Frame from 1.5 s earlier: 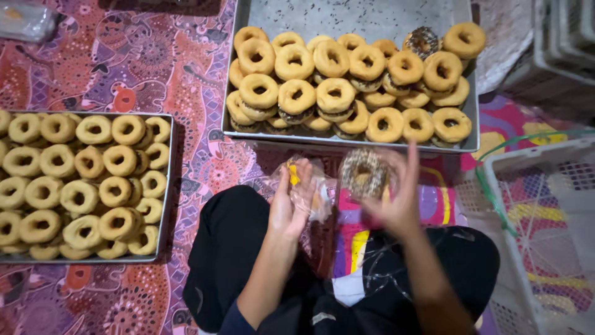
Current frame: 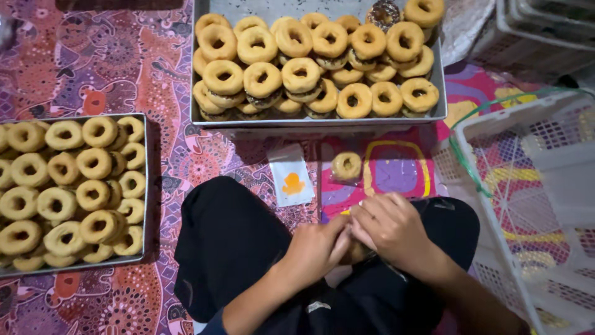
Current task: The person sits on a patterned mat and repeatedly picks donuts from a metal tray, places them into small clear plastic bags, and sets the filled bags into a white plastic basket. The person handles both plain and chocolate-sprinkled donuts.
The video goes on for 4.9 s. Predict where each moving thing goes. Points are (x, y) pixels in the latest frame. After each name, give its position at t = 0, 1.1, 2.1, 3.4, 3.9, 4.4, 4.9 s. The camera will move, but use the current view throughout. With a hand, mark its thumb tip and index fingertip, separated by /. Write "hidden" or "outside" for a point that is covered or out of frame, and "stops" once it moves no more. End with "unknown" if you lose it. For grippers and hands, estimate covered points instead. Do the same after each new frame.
sprinkled donut: (353, 249) (241, 239) (513, 161) (473, 151) stops
bagged donut: (347, 167) (347, 167) (532, 149) (483, 148) stops
sprinkled donut: (300, 74) (300, 74) (300, 74) (300, 74) (296, 81) (313, 202) (316, 184)
clear plastic bag with orange logo: (351, 244) (240, 237) (516, 159) hidden hidden hidden hidden
clear plastic bag with orange logo: (291, 177) (291, 177) (291, 177) (283, 175) (244, 164) (288, 163) (315, 179)
left hand: (342, 229)/(344, 220) (236, 249)/(232, 243) (329, 211)/(329, 194) (281, 183)/(259, 154) (229, 165)/(245, 160) (266, 153)/(284, 150) (318, 186)/(321, 179)
right hand: (366, 219)/(365, 204) (264, 233)/(264, 230) (505, 170)/(567, 143) (280, 180)/(283, 174) (310, 92)/(305, 80) (335, 198)/(319, 189) (336, 206)/(357, 175)

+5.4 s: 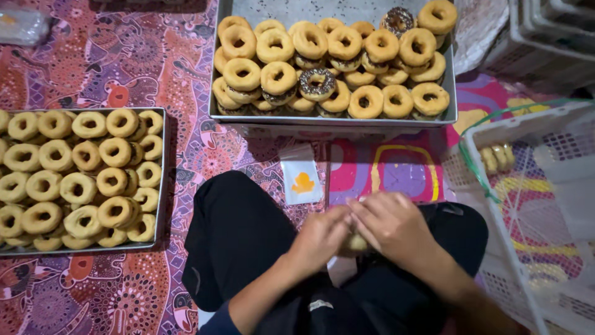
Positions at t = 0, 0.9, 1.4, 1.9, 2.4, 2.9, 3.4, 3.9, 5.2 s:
sprinkled donut: (355, 240) (247, 195) (325, 181) (353, 170) stops
sprinkled donut: (317, 84) (317, 84) (317, 84) (317, 84) (317, 84) (315, 153) (315, 165) (344, 222) (258, 220)
clear plastic bag with orange logo: (355, 238) (247, 195) (325, 181) (353, 169) stops
clear plastic bag with orange logo: (301, 176) (301, 176) (301, 176) (301, 179) (268, 167) (273, 147) (312, 161) (343, 213) (258, 219)
left hand: (346, 217)/(351, 215) (244, 217)/(242, 215) (287, 218)/(276, 194) (293, 198)/(282, 165) (254, 162)/(269, 161) (252, 146)/(270, 137) (320, 163)/(322, 156) (334, 194)/(346, 193) (250, 240)/(247, 230)
right hand: (364, 220)/(361, 206) (282, 201)/(278, 205) (331, 189)/(338, 181) (288, 173)/(289, 169) (294, 179)/(289, 164) (313, 164)/(347, 110) (330, 190)/(362, 149) (361, 199)/(354, 185) (276, 229)/(280, 220)

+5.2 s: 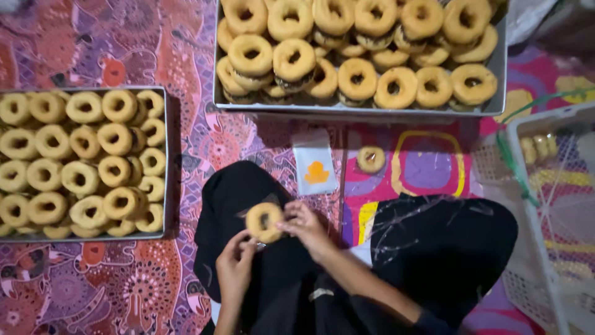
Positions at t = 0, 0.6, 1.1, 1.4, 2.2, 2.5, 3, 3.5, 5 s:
sprinkled donut: (371, 159) hidden hidden hidden hidden hidden hidden hidden outside
sprinkled donut: (265, 221) (371, 160) (371, 160) (371, 160) (371, 160) (371, 160) (371, 160) (371, 160) outside
sprinkled donut: (293, 59) (293, 59) (293, 59) (287, 66) (333, 184) (335, 178) (368, 252) (349, 270) (593, 163)
clear plastic bag with orange logo: (371, 159) hidden hidden hidden hidden hidden hidden hidden outside
clear plastic bag with orange logo: (265, 221) (371, 160) (371, 160) (371, 160) (371, 160) (371, 160) (371, 160) (371, 160) outside
clear plastic bag with orange logo: (314, 165) (314, 167) (287, 158) (247, 158) (321, 169) (338, 186) (366, 261) (351, 275) outside
left hand: (257, 242)/(254, 230) (305, 179)/(290, 146) (284, 152)/(267, 143) (229, 150)/(248, 140) (331, 169)/(335, 153) (338, 188)/(321, 165) (360, 238)/(366, 233) (340, 241)/(366, 235) (282, 195)/(278, 173)
right hand: (284, 227)/(288, 216) (317, 161)/(320, 153) (298, 173)/(293, 153) (303, 103)/(287, 82) (357, 192)/(346, 169) (356, 201)/(358, 184) (378, 233)/(381, 220) (346, 258)/(342, 249) (575, 176)/outside

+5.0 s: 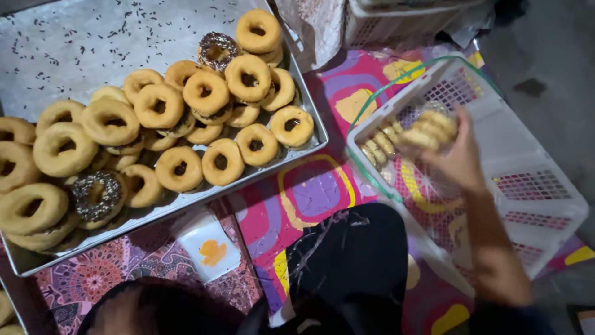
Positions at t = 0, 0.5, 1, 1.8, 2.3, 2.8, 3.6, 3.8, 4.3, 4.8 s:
sprinkled donut: (439, 122) (418, 106) (413, 111) stops
sprinkled donut: (430, 131) (412, 113) (406, 118) stops
sprinkled donut: (418, 140) (404, 122) (399, 124) stops
sprinkled donut: (96, 196) (96, 196) (96, 196) (96, 196) (96, 196) (175, 302) outside outside outside outside
clear plastic bag with orange logo: (439, 122) (419, 106) hidden hidden hidden hidden hidden hidden hidden hidden
clear plastic bag with orange logo: (430, 131) (411, 112) hidden hidden hidden hidden hidden hidden hidden hidden
clear plastic bag with orange logo: (418, 140) (404, 122) hidden hidden hidden hidden hidden hidden hidden hidden
clear plastic bag with orange logo: (208, 246) (208, 246) (208, 246) (212, 263) (113, 310) (140, 303) outside outside outside outside
right hand: (414, 156)/(450, 108) (432, 102)/(437, 97) (397, 146)/(405, 130) (201, 271)/(209, 257) (104, 273)/(113, 206) outside/(192, 276) outside/(224, 327) outside outside outside

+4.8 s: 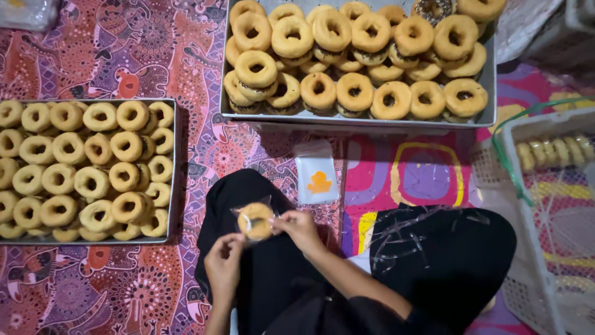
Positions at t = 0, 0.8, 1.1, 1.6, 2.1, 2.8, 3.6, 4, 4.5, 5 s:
sprinkled donut: (256, 221) (370, 168) stops
sprinkled donut: (255, 69) (255, 69) (255, 69) (249, 72) (312, 186) (350, 201) (369, 275) (372, 253) (359, 242) (250, 226)
clear plastic bag with orange logo: (256, 221) (370, 168) stops
clear plastic bag with orange logo: (317, 174) (315, 174) (304, 169) (248, 160) (306, 169) (350, 200) (369, 272) (372, 252) (359, 234) (250, 225)
left hand: (243, 233)/(243, 230) (307, 187)/(297, 152) (294, 165)/(275, 146) (230, 156)/(244, 148) (273, 150)/(289, 140) (349, 203)/(330, 171) (379, 262)/(391, 264) (370, 212)/(393, 216) (333, 206)/(335, 205) (238, 240)/(237, 239)
right hand: (274, 217)/(275, 217) (305, 165)/(304, 158) (305, 164)/(303, 162) (257, 90)/(257, 74) (332, 184)/(323, 172) (361, 191)/(358, 182) (386, 265)/(375, 226) (363, 255)/(363, 229) (373, 199)/(358, 198) (274, 225)/(272, 226)

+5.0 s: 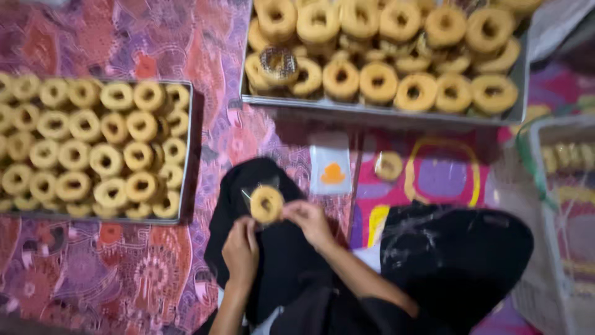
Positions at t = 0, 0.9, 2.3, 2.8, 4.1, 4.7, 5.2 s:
sprinkled donut: (389, 167) hidden hidden hidden hidden (395, 148) outside
sprinkled donut: (266, 204) (399, 153) (399, 153) (399, 153) (399, 153) (395, 145) outside
sprinkled donut: (278, 64) (278, 64) (339, 152) (378, 185) (279, 195) (390, 142) outside
clear plastic bag with orange logo: (389, 167) hidden hidden hidden hidden (395, 148) outside
clear plastic bag with orange logo: (266, 203) (398, 152) (398, 152) (398, 152) (398, 152) (393, 145) outside
clear plastic bag with orange logo: (330, 166) (335, 154) (327, 139) (377, 183) (279, 195) (390, 142) outside
left hand: (252, 216)/(251, 216) (327, 168)/(317, 133) (319, 134)/(331, 125) (369, 177)/(369, 160) (268, 205)/(264, 200) (375, 145)/(374, 137) (378, 189)/(378, 168)
right hand: (288, 205)/(286, 206) (342, 145)/(342, 139) (338, 167)/(391, 119) (391, 170)/(387, 160) (300, 196)/(297, 196) (394, 152)/(392, 148) (583, 201)/outside

